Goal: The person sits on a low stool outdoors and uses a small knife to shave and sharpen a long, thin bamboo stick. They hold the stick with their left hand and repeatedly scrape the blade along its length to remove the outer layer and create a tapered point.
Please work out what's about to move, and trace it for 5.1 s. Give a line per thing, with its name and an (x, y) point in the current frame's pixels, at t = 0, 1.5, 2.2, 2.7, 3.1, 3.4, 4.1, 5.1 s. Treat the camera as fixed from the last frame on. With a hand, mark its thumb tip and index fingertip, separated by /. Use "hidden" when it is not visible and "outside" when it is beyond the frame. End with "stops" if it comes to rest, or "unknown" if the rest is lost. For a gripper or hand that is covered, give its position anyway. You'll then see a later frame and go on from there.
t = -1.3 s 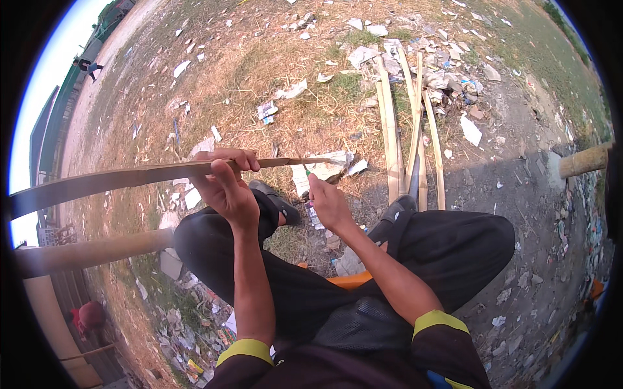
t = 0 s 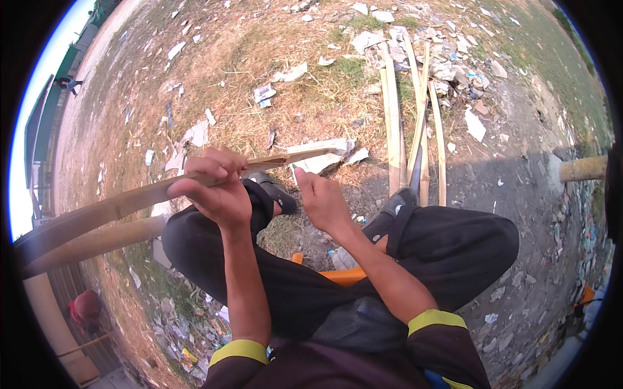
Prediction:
long thin bamboo strip: (175, 188) (188, 186) (187, 180) (188, 205) (194, 168) (170, 164) (174, 170) (171, 169)
small knife: (293, 167) (311, 167) (310, 162) (311, 163) (321, 151) (307, 153) (314, 160) (347, 148)
left hand: (170, 198)/(221, 174) (178, 205)/(234, 186) (172, 196)/(228, 180) (195, 217)/(245, 193) (213, 186)/(261, 175) (159, 173)/(211, 167) (158, 186)/(215, 174) (157, 183)/(211, 173)
right hand: (301, 171)/(306, 190) (317, 171)/(321, 193) (319, 167)/(322, 192) (318, 167)/(317, 188) (325, 159)/(324, 183) (316, 161)/(321, 182) (319, 163)/(325, 187) (348, 151)/(354, 167)

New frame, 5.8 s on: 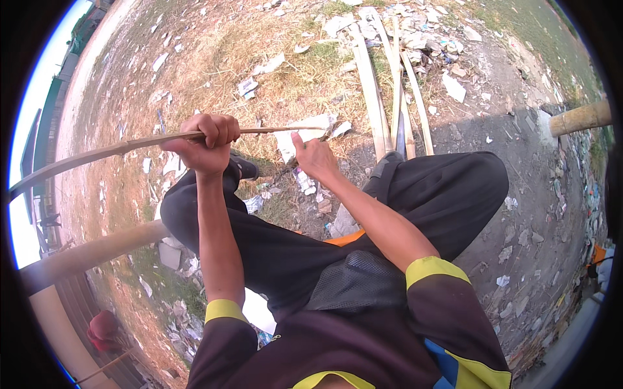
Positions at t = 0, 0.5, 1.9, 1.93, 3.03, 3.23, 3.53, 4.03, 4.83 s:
long thin bamboo strip: (167, 139) (181, 134) (164, 136) (166, 132) (144, 155) (150, 141) (154, 147) (152, 146) (166, 136)
small knife: (293, 132) (292, 135) (290, 130) (286, 128) (344, 155) (291, 123) (271, 135) (316, 137) (287, 129)
left hand: (160, 151)/(208, 145) (152, 150)/(203, 140) (151, 140)/(194, 134) (151, 140)/(194, 134) (151, 146)/(183, 142) (157, 136)/(191, 133) (155, 144)/(191, 139) (153, 145)/(188, 140) (154, 142)/(194, 137)
right hand: (298, 136)/(311, 162) (295, 137)/(303, 166) (298, 130)/(303, 154) (293, 131)/(297, 156) (330, 136)/(338, 156) (297, 130)/(303, 150) (276, 138)/(287, 160) (308, 131)/(319, 152) (290, 132)/(299, 153)

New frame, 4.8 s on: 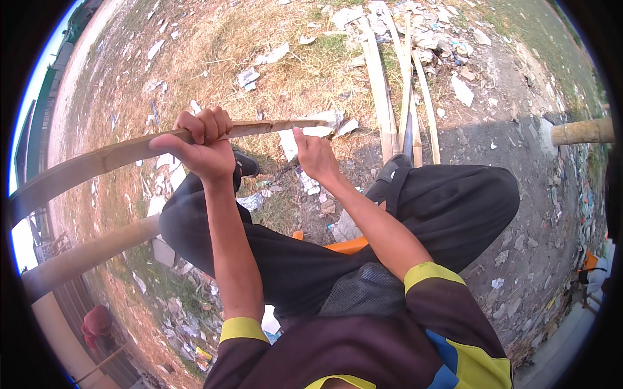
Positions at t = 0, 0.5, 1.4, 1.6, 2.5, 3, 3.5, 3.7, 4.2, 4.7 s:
long thin bamboo strip: (164, 140) (171, 139) (165, 151) (169, 155) (169, 154) (176, 150) (170, 156) (169, 157) (159, 156) (159, 154)
small knife: (294, 127) (310, 126) (298, 137) (297, 134) (298, 132) (318, 135) (328, 137) (326, 137) (327, 123) (339, 121)
left hand: (150, 149)/(197, 140) (150, 151)/(200, 139) (147, 176)/(203, 151) (152, 182)/(210, 160) (151, 176)/(208, 151) (164, 169)/(222, 148) (162, 174)/(220, 151) (165, 171)/(221, 152) (155, 166)/(210, 150) (151, 167)/(205, 147)
right hand: (299, 131)/(306, 153) (315, 128)/(323, 148) (300, 138)/(311, 167) (301, 138)/(311, 165) (302, 135)/(308, 160) (318, 135)/(319, 153) (327, 137)/(332, 152) (332, 142)/(339, 154) (332, 127)/(333, 136) (343, 122)/(336, 134)

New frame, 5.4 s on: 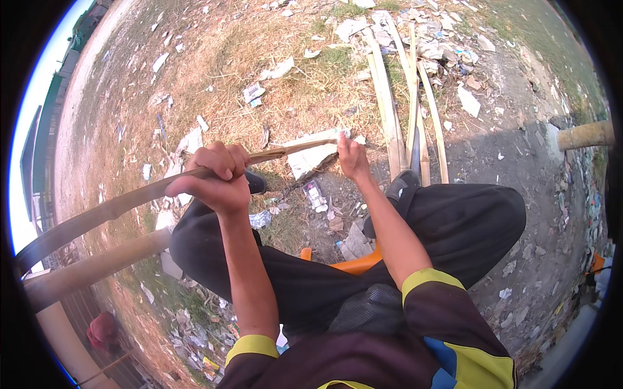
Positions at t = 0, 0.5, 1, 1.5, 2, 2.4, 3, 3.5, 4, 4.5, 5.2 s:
long thin bamboo strip: (170, 183) (174, 187) (171, 187) (183, 189) (176, 175) (170, 185) (175, 181) (180, 180) (168, 183) stops
small knife: (342, 134) (344, 153) (308, 156) (322, 161) (302, 158) (314, 153) (313, 151) (333, 152) (342, 144) (303, 157) (288, 161)
left hand: (161, 201)/(220, 175) (168, 207)/(227, 181) (169, 205)/(237, 176) (166, 212)/(231, 189) (158, 197)/(218, 179) (159, 198)/(212, 181) (159, 199)/(213, 180) (160, 202)/(216, 182) (162, 195)/(217, 176) (164, 198)/(225, 181) (166, 190)/(215, 171)
right hand: (345, 135)/(344, 148) (345, 151)/(350, 166) (313, 161)/(322, 190) (321, 164)/(330, 186) (312, 163)/(320, 184) (318, 159)/(327, 178) (324, 157)/(331, 176) (336, 157)/(343, 170) (340, 145)/(346, 161) (309, 160)/(318, 185) (293, 162)/(302, 178)

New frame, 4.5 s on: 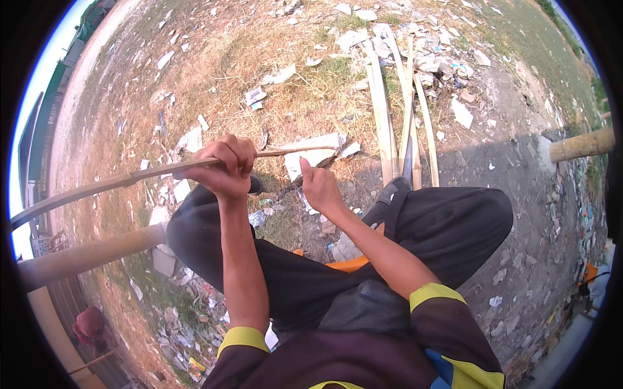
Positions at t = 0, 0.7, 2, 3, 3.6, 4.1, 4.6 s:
long thin bamboo strip: (180, 166) (176, 165) (169, 160) (180, 164) stops
small knife: (301, 158) (286, 160) (359, 161) (327, 156) (337, 156) (305, 153) (314, 153)
left hand: (169, 180)/(228, 170) (173, 171)/(219, 160) (168, 164)/(213, 156) (169, 174)/(220, 163) (174, 172)/(223, 162) (178, 171)/(225, 163) (180, 172)/(232, 167)
right hand: (306, 160)/(313, 185) (291, 161)/(298, 178) (356, 161)/(361, 173) (329, 157)/(333, 173) (339, 157)/(346, 168) (307, 156)/(314, 174) (313, 157)/(318, 174)

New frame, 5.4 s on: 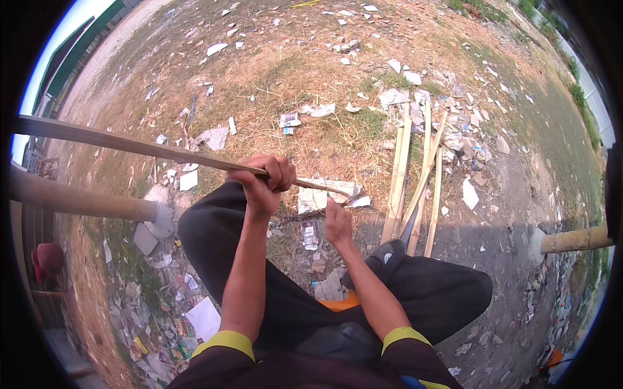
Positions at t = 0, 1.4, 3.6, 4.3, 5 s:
small knife: (328, 194) (330, 192) (348, 206) (315, 193) (314, 190)
left hand: (224, 173)/(267, 185) (207, 164)/(247, 174) (205, 172)/(247, 182) (214, 179)/(259, 190) (218, 168)/(263, 182)
right hand: (334, 202)/(331, 215) (331, 197)/(331, 214) (351, 207)/(351, 220) (321, 201)/(319, 221) (322, 199)/(318, 216)

